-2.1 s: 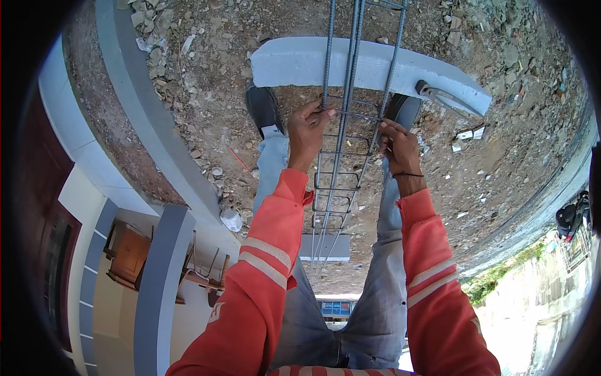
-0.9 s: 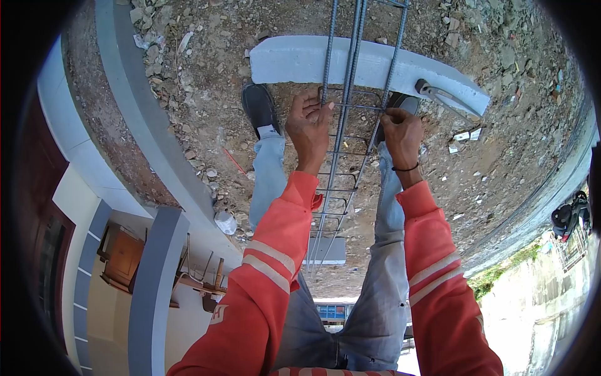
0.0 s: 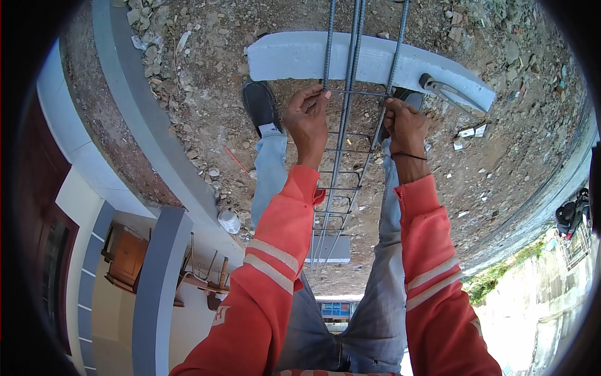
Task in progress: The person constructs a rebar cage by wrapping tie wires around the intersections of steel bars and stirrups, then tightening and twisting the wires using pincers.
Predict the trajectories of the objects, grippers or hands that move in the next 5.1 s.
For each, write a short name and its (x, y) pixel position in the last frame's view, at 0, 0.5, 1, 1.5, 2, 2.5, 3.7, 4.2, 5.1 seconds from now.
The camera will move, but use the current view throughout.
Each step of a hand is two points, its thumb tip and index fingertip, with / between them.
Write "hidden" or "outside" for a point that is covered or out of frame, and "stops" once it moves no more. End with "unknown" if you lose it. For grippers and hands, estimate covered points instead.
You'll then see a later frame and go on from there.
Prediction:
steel pincers: (448, 91) (448, 91) (448, 91) (448, 91) (448, 91) (448, 91) (450, 94) (505, 131) (413, 133)
left hand: (329, 92)/(321, 86) (334, 92)/(329, 82) (386, 103)/(389, 94) (383, 103)/(389, 96) (384, 97)/(392, 89) (386, 95)/(390, 91) stops
right hand: (388, 100)/(386, 100) (392, 101)/(395, 102) (395, 111)/(400, 111) (388, 113)/(388, 112) (396, 103)/(397, 102) (398, 97)/(397, 94) (450, 104)/(451, 89) (507, 132)/(511, 115) (419, 155)/(417, 143)

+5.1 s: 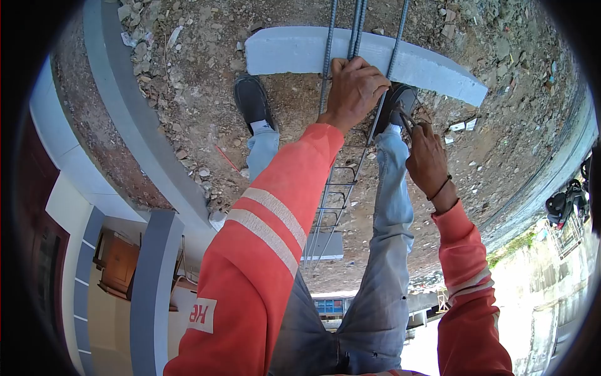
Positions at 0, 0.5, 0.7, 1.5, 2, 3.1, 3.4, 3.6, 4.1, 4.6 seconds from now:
steel pincers: (410, 127) (408, 107) (411, 106) (423, 110) (417, 107) (419, 114) (415, 104) (398, 85) (412, 120) (421, 108)
thin tie wire: hidden hidden hidden hidden hidden (426, 64) (420, 59) (411, 52) (421, 67) (432, 68)
left hand: (387, 88)/(387, 85) (385, 87)/(386, 83) (385, 88)/(387, 84) (387, 88)/(389, 86) (381, 87)/(383, 84) (381, 91)/(387, 85) (380, 87)/(385, 83) (379, 85)/(381, 82) (373, 83)/(379, 82) (379, 87)/(383, 85)
right hand: (416, 149)/(414, 136) (418, 123)/(418, 116) (422, 120)/(423, 115) (438, 123)/(438, 107) (434, 123)/(436, 115) (430, 133)/(438, 119) (440, 127)/(439, 114) (435, 99)/(438, 89) (422, 147)/(414, 141) (445, 136)/(447, 125)

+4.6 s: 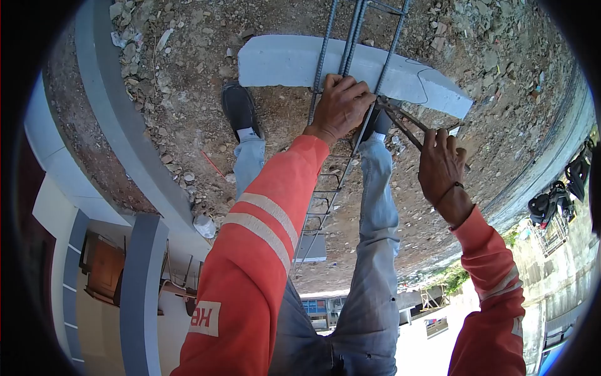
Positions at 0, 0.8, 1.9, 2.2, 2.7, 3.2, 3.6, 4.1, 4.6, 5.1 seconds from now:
steel pincers: (408, 124) (401, 124) (409, 134) (409, 133) (395, 140) (407, 125) (406, 122) (394, 115) (398, 126) (401, 130)
thin tie wire: (421, 85) (420, 81) (425, 88) (423, 86) (420, 89) (420, 85) (419, 85) (417, 91) (418, 90) (422, 98)
right hand: (428, 151)/(431, 140) (425, 149)/(426, 139) (409, 167)/(422, 165) (410, 164)/(421, 165) (400, 171)/(397, 171) (429, 150)/(431, 140) (430, 140)/(430, 136) (409, 125)/(409, 114) (406, 151)/(415, 148) (414, 154)/(420, 145)

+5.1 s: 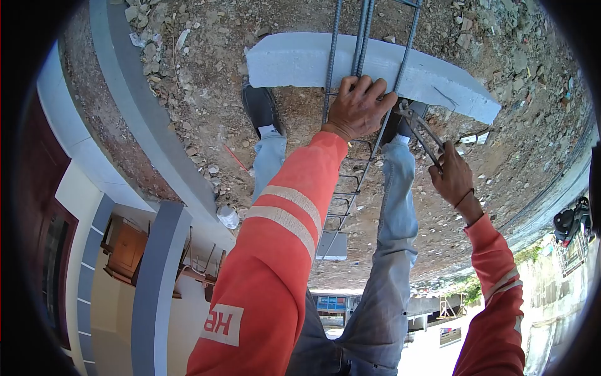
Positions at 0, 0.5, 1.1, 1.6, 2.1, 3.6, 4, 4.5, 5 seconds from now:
steel pincers: (423, 134) (426, 139) (423, 131) (410, 197) (454, 281) (348, 191) (352, 189) stops
thin tie wire: (445, 100) (442, 101) (419, 106) (391, 113) (426, 296) (73, 153) (196, 277) (206, 255) (149, 100)
left hand: (375, 103)/(385, 100) (376, 105)/(387, 99) (376, 103)/(384, 100) (397, 114)/(396, 103) (446, 277)/(416, 291) (71, 168)/(92, 152) (232, 267)/(254, 218) (232, 218)/(238, 196) (218, 43)/(189, 80)
right hand: (434, 161)/(442, 152) (430, 159)/(437, 171) (429, 161)/(442, 148) (425, 246)/(394, 226) (429, 315)/(434, 312) (315, 185)/(319, 187) (202, 294)/(185, 257) (196, 276)/(200, 257) (133, 151)/(136, 119)

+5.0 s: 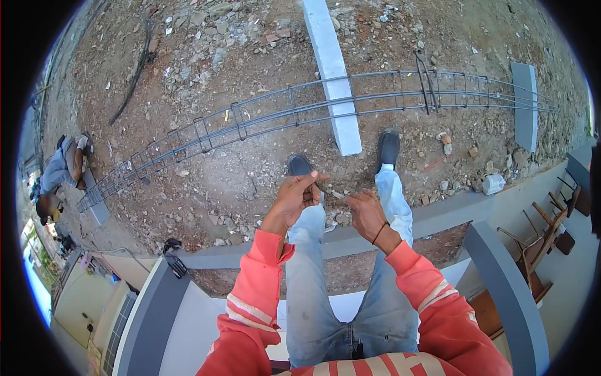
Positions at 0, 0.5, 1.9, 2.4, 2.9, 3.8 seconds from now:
thin tie wire: (332, 193) (376, 132) (384, 107) (390, 112) (365, 121) (365, 122)
left hand: (314, 170)/(326, 178) (371, 116)/(378, 116) (394, 96)/(402, 91) (390, 96)/(391, 99) (357, 116)/(355, 110) (352, 113)/(356, 107)
right hand: (356, 210)/(343, 204) (373, 146)/(376, 135) (390, 120)/(387, 112) (387, 124)/(390, 117) (367, 122)/(367, 115) (374, 123)/(368, 124)

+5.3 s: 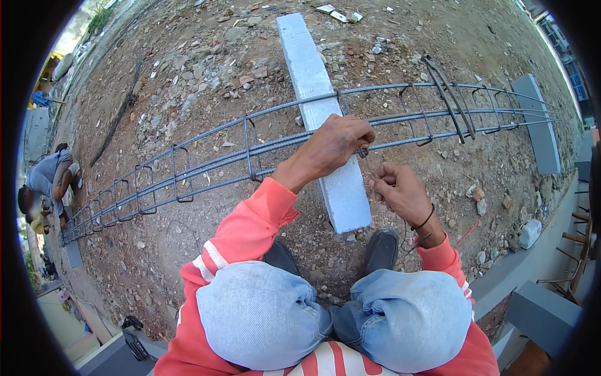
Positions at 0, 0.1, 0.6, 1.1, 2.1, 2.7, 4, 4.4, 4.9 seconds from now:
thin tie wire: (378, 180) (379, 175) (386, 157) (410, 161) (398, 133) (379, 146) (366, 151) stops
right hand: (371, 178)/(375, 182) (374, 179)/(377, 183) (386, 160)/(387, 161) (381, 123)/(388, 129) (405, 133)/(415, 125) (380, 144)/(396, 150) (367, 159)/(369, 150) (369, 164)/(367, 152) (421, 149)/(411, 142)

